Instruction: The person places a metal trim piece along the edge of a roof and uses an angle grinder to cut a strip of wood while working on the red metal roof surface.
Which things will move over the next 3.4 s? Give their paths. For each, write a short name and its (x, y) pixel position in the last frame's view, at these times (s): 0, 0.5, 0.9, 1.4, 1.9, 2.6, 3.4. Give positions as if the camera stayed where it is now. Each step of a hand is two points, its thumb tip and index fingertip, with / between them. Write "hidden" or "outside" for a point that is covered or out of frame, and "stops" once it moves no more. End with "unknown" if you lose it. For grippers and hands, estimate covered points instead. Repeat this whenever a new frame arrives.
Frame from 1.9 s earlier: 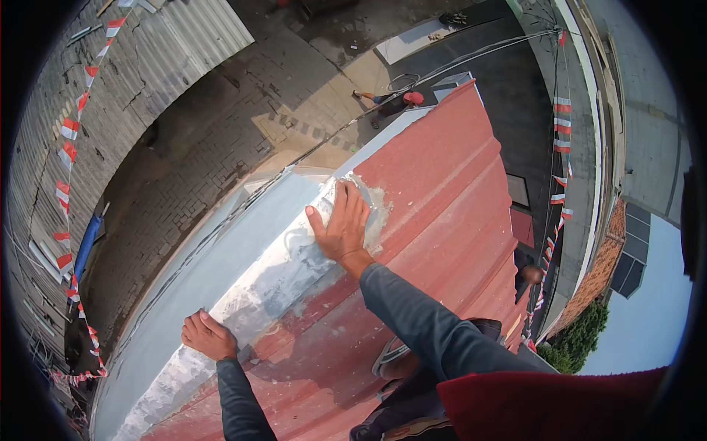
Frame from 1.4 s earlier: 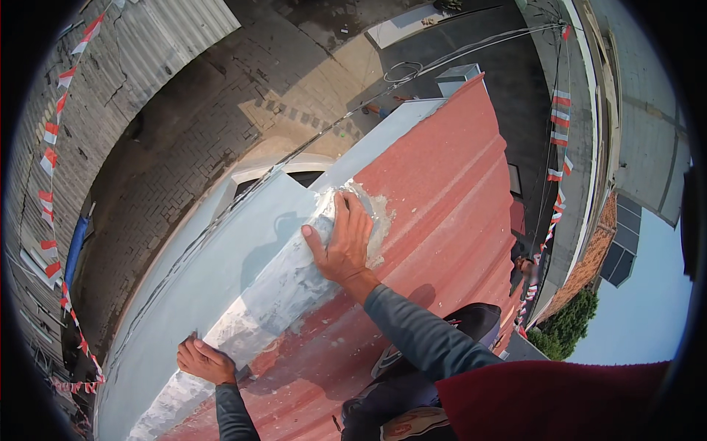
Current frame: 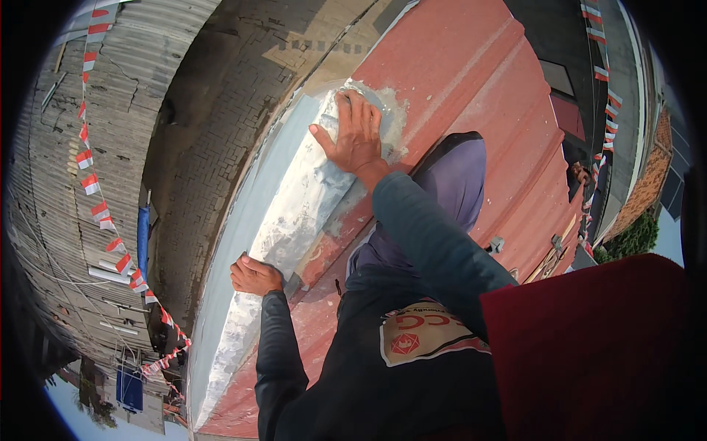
small thin metal piece: (244, 255) hidden hidden hidden (281, 174) (277, 181) hidden
left hand: (246, 257)/(246, 254) (239, 258)/(241, 265) (230, 247)/(228, 250) (277, 166)/(272, 175) (289, 179)/(283, 177) (285, 183)/(278, 186) outside
right hand: (316, 126)/(342, 94) (306, 130)/(332, 97) (301, 127)/(327, 95) (415, 27)/(440, 18) (456, 12)/(475, 12) outside outside

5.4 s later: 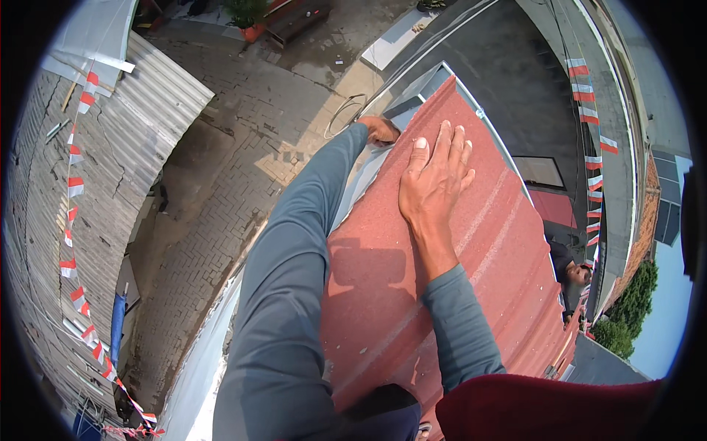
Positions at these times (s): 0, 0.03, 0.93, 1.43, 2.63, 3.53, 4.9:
left hand: (409, 141)/(407, 139) (409, 141)/(407, 140) (391, 129)/(389, 133) (402, 128)/(406, 135) (246, 408)/(238, 403) (263, 385)/(243, 365) (201, 334)/(181, 304)

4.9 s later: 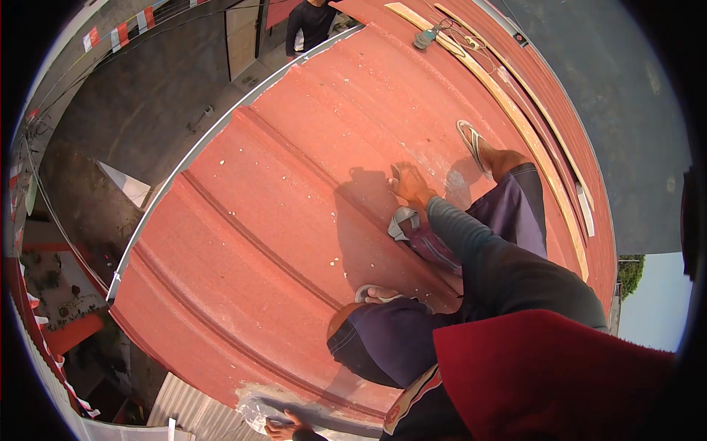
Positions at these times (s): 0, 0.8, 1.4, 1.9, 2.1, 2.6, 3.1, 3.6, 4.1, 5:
left hand: (289, 409)/(271, 414) (335, 259)/(316, 256) (331, 262)/(311, 260) (335, 266)/(317, 265) (336, 268)/(317, 267) (334, 274)/(314, 271) stops
right hand: (393, 178)/(397, 164) (380, 99)/(383, 93) (372, 112)/(375, 97) (362, 56)/(364, 55) (359, 55)/(359, 55) (360, 56)/(361, 54) (356, 55)/(359, 53) (356, 54)/(358, 52) (356, 55)/(356, 52) (360, 55)/(364, 56)

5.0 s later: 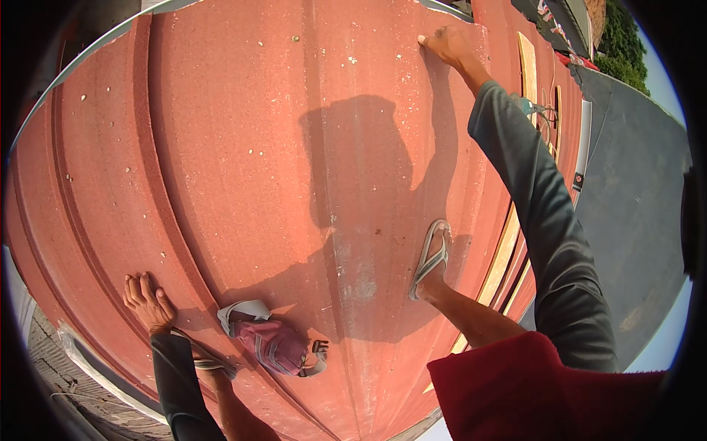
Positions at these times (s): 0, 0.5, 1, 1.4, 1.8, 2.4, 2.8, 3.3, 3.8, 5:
right hand: (427, 43)/(430, 48) (419, 38)/(424, 38) (415, 41)/(416, 39) (420, 43)/(421, 45) (417, 32)/(419, 30) (451, 204)/(458, 194) (455, 213)/(475, 181) (456, 212)/(477, 180) (451, 215)/(471, 183) (505, 193)/(503, 179)

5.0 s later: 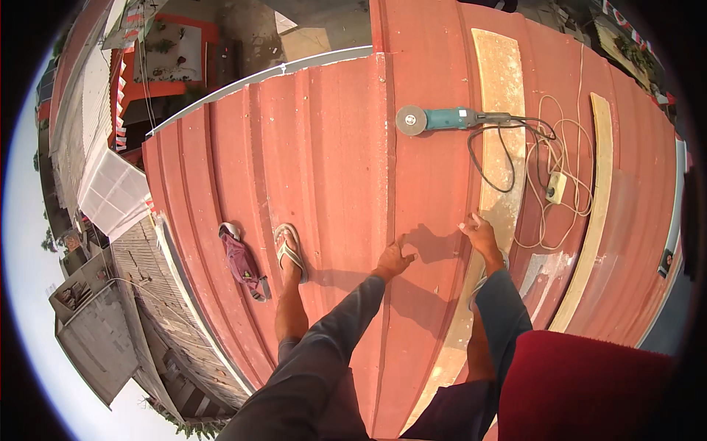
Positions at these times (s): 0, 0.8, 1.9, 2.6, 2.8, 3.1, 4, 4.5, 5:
left hand: (421, 256)/(411, 232) (301, 379)/(285, 372) (393, 408)/(358, 385) (406, 374)/(359, 352) (401, 368)/(356, 351) (396, 368)/(354, 349) (385, 375)/(348, 354) stops
right hand: (470, 228)/(485, 214) (578, 315)/(580, 308) (566, 331)/(565, 326) (505, 367)/(545, 334) (501, 365)/(546, 333) (499, 365)/(542, 338) (480, 377)/(521, 361) (483, 375)/(524, 358) (478, 379)/(524, 358)

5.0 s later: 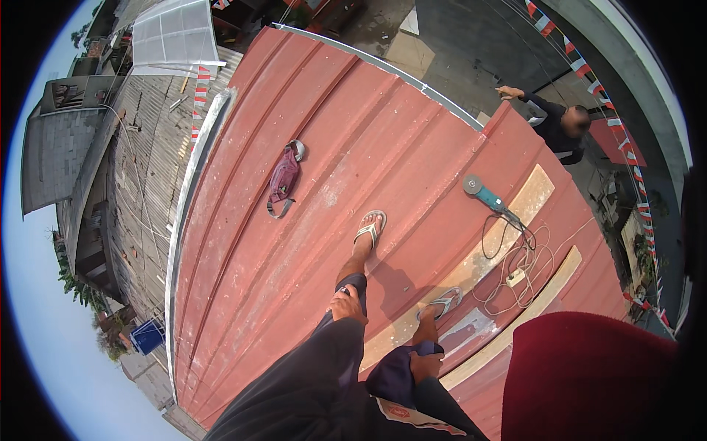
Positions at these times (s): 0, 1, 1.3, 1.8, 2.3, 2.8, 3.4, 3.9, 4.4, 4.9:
left hand: (359, 315)/(344, 286) (362, 317)/(345, 286) (361, 317)/(346, 286) (356, 315)/(342, 285) (355, 316)/(341, 284) (355, 316)/(342, 284) (364, 317)/(349, 287) (368, 314)/(350, 286) (321, 215)/(312, 209) (295, 189)/(278, 171)
right hand: (414, 353)/(447, 356) (416, 353)/(449, 355) (415, 354)/(448, 354) (410, 353)/(443, 356) (408, 352)/(440, 357) (408, 353)/(441, 357) (419, 352)/(448, 354) (427, 349)/(454, 351) (461, 272)/(471, 263) (407, 215)/(415, 198)

